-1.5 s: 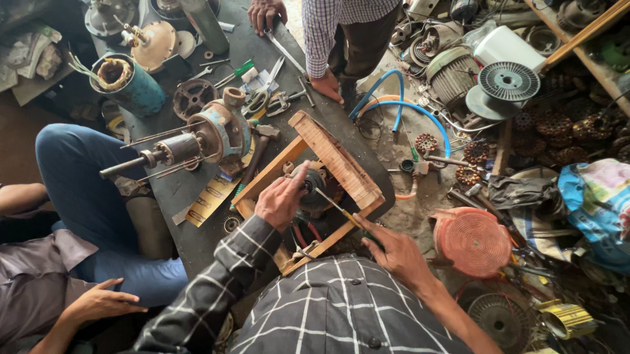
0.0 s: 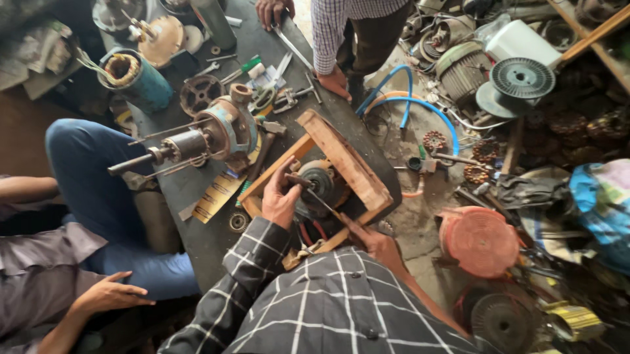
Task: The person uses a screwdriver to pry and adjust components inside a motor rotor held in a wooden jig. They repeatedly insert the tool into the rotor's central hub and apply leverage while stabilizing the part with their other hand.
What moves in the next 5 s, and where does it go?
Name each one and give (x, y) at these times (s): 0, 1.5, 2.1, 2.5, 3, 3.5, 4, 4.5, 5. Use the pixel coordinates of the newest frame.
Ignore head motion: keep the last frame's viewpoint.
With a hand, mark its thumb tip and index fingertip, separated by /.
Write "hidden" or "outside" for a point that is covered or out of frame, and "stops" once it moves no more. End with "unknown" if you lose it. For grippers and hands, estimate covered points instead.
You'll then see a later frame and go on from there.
green-handled screwdriver: (341, 217) (358, 222) (356, 228) (344, 207) (340, 203) (341, 211) (335, 213) (348, 203) (348, 204)
wooden frame jig: (315, 190) (315, 190) (314, 192) (306, 194) (304, 196) stops
round grey motor with rotor hub: (318, 187) (320, 189) (312, 189) (309, 191) (306, 191) (304, 190) (304, 192) (308, 195) (309, 195)
left hand: (299, 188)/(293, 159) (315, 193)/(312, 154) (251, 196)/(245, 171) (317, 208)/(278, 169) (319, 209)/(273, 167) (319, 209)/(269, 167) (320, 211)/(267, 168) (324, 217)/(271, 173) (325, 217)/(271, 176)
right hand: (348, 246)/(347, 212) (368, 246)/(363, 218) (375, 253)/(362, 224) (363, 228)/(350, 204) (359, 224)/(347, 203) (368, 236)/(343, 210) (350, 237)/(335, 208) (367, 222)/(360, 200) (364, 222)/(357, 203)

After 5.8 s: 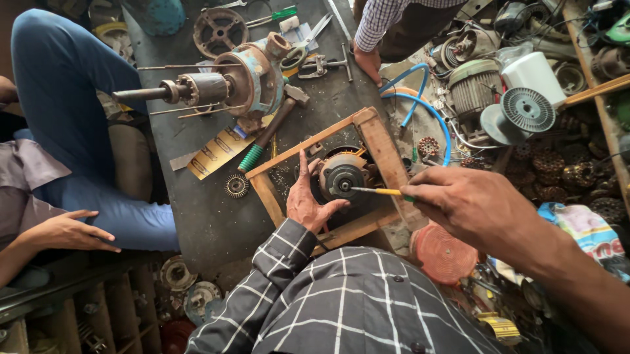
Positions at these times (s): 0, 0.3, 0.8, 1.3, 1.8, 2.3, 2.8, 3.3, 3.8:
green-handled screwdriver: (394, 193) (392, 189) (399, 211) (380, 185) (371, 186) (382, 212) (374, 207) (391, 204) (391, 198)
left hand: (348, 205)/(296, 149) (348, 205)/(296, 149) (349, 204)/(298, 148) (348, 201)/(296, 146) (348, 199)/(300, 144) (338, 196)/(292, 141) stops
right hand: (422, 215)/(401, 192) (417, 208)/(395, 184) (415, 244)/(412, 210) (396, 186)/(398, 180) (390, 197)/(386, 185) (403, 242)/(395, 216) (400, 233)/(380, 205) (413, 231)/(397, 198) (408, 227)/(405, 210)

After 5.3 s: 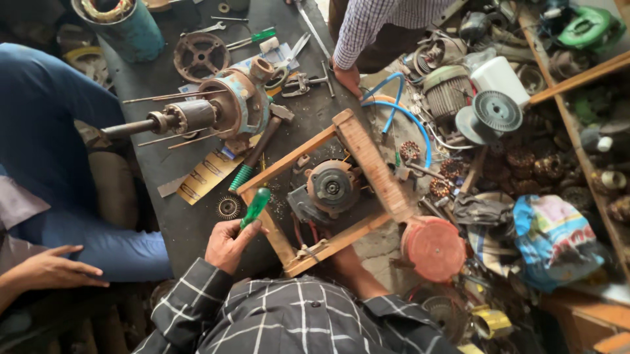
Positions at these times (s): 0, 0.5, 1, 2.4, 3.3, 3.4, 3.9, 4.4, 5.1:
green-handled screwdriver: (252, 212) (278, 241) (339, 249) (393, 217) (389, 219) (390, 224) (316, 128) (330, 130) (327, 125)
red-handled pliers: (306, 231) (310, 228) (356, 268) (462, 253) (451, 237) (448, 235) (428, 227) (418, 190) (376, 20)
left hand: (258, 226)/(264, 234) (281, 251)/(287, 244) (335, 259)/(344, 246) (391, 220)/(401, 215) (389, 227)/(409, 205) (391, 232)/(398, 223) (334, 132)/(342, 130) (347, 138)/(347, 135) (345, 132)/(342, 132)
right hand: (315, 249)/(316, 225) (305, 234)/(305, 222) (365, 276)/(371, 247) (455, 286)/(485, 257) (436, 273)/(465, 246) (436, 269)/(466, 242) (424, 261)/(447, 233) (421, 232)/(448, 190) (398, 119)/(378, 67)

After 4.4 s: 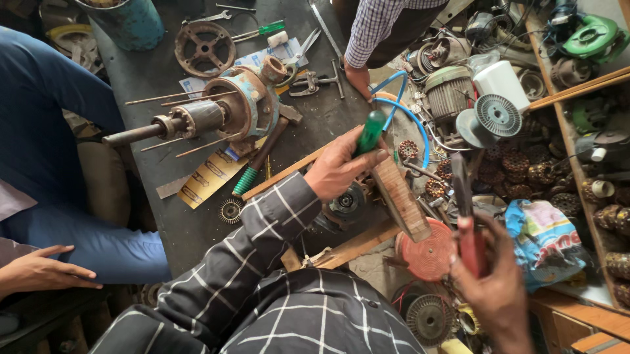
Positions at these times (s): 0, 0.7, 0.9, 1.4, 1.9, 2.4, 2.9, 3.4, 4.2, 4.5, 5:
green-handled screwdriver: (364, 146) (361, 140) (355, 138) (348, 145) (408, 248) (409, 252) (411, 239) (410, 249) (371, 267) (375, 303) (262, 266)
red-handled pliers: (468, 222) (478, 52) (398, 110) (418, 93) (490, 197) (513, 273) (517, 309) (475, 351) (412, 317) (382, 325) (237, 250)
left hand: (384, 156)/(382, 152) (381, 149)/(376, 148) (375, 147)/(373, 143) (369, 147)/(367, 144) (415, 262)/(434, 244) (416, 263)/(423, 250) (422, 255)/(427, 237) (416, 259)/(421, 249) (378, 278)/(392, 276) (377, 316)/(395, 306) (277, 272)/(280, 257)
right hand: (450, 255)/(480, 214) (452, 146)/(433, 88) (431, 144)/(416, 98) (453, 144)/(437, 85) (477, 237)/(501, 181) (486, 303)/(522, 261) (482, 325)/(524, 286) (444, 318)/(468, 302) (391, 313)/(412, 308) (370, 314)/(384, 303) (276, 284)/(253, 231)

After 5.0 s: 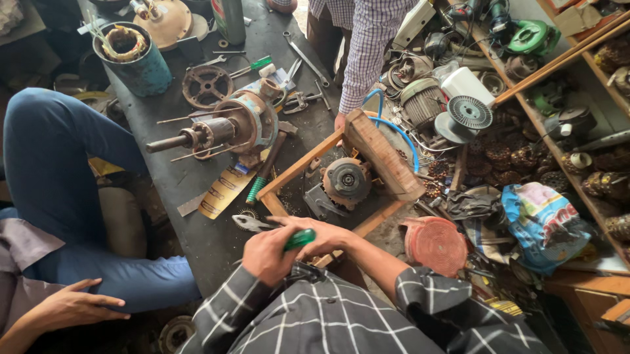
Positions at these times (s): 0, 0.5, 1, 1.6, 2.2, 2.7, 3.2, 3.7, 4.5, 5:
green-handled screwdriver: (287, 244) (311, 250) (402, 223) (387, 183) (379, 190) (382, 209) (387, 219) (380, 224) (382, 205) (383, 212)
red-handled pliers: (264, 228) (259, 246) stops
left hand: (301, 247)/(301, 233) (319, 253)/(313, 245) (325, 203)/(305, 153) (322, 205)/(300, 155) (325, 206)/(298, 155) (322, 204)/(293, 151) (324, 205)/(302, 152) stops
right hand: (301, 265)/(272, 222) (318, 243)/(319, 227) (419, 237)/(411, 219) (405, 196)/(390, 178) (404, 213)/(390, 192) (415, 239)/(389, 208) (399, 244)/(393, 220) (385, 241)/(386, 223) (399, 225)/(389, 207) (395, 235)/(387, 212)

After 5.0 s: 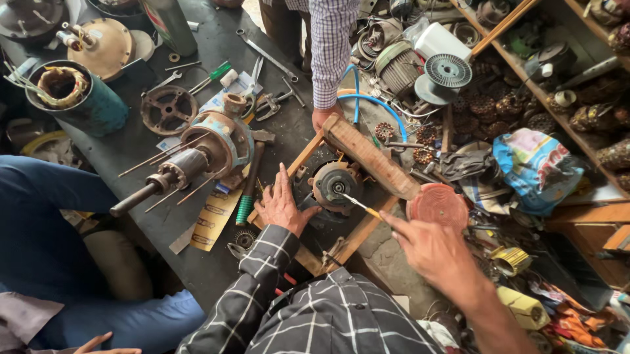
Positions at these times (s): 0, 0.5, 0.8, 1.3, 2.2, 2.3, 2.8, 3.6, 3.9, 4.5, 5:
green-handled screwdriver: (379, 215) (371, 206) (371, 228) (374, 217) (376, 224) (377, 217) (365, 196) (384, 212) (376, 205) (381, 218) (402, 214)
right hand: (396, 237)/(383, 214) (397, 217)/(379, 206) (383, 254)/(374, 225) (393, 235)/(377, 211) (393, 245)/(382, 220) (393, 234)/(384, 215) (389, 216)/(391, 218) (400, 231)/(383, 205) (411, 233)/(383, 203) (395, 241)/(386, 217) (424, 234)/(407, 208)

